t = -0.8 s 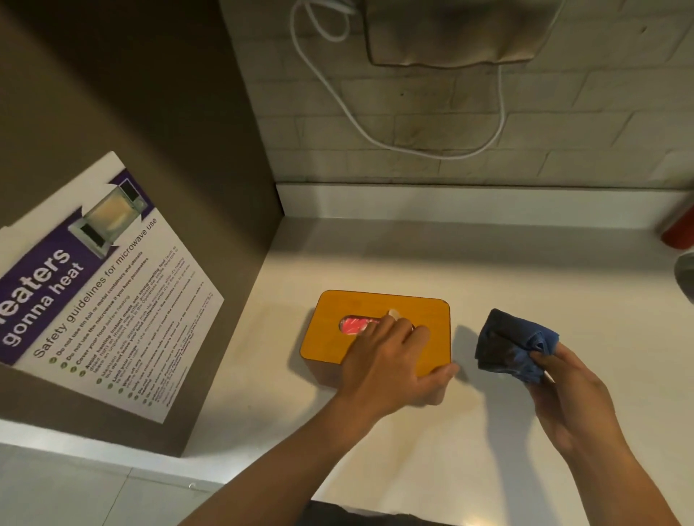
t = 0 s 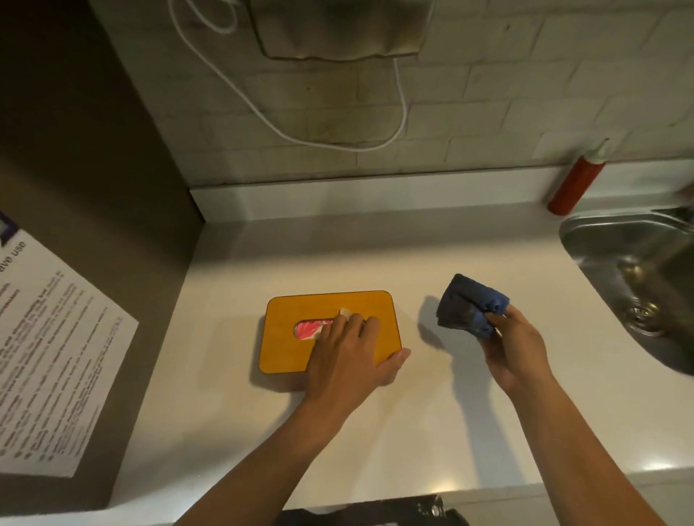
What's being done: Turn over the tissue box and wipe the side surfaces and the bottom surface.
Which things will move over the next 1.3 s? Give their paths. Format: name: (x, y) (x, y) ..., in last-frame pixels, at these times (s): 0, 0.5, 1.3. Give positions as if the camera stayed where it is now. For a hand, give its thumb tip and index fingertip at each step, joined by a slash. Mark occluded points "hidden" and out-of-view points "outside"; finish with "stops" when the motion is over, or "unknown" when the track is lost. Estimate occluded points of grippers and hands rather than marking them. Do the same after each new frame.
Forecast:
folded blue cloth: (471, 305) (464, 336) (462, 345)
left hand: (405, 347)/(368, 332) (392, 348)/(363, 336) (335, 365)/(327, 346)
right hand: (487, 318)/(482, 296) (479, 356)/(476, 346) (480, 367)/(479, 371)

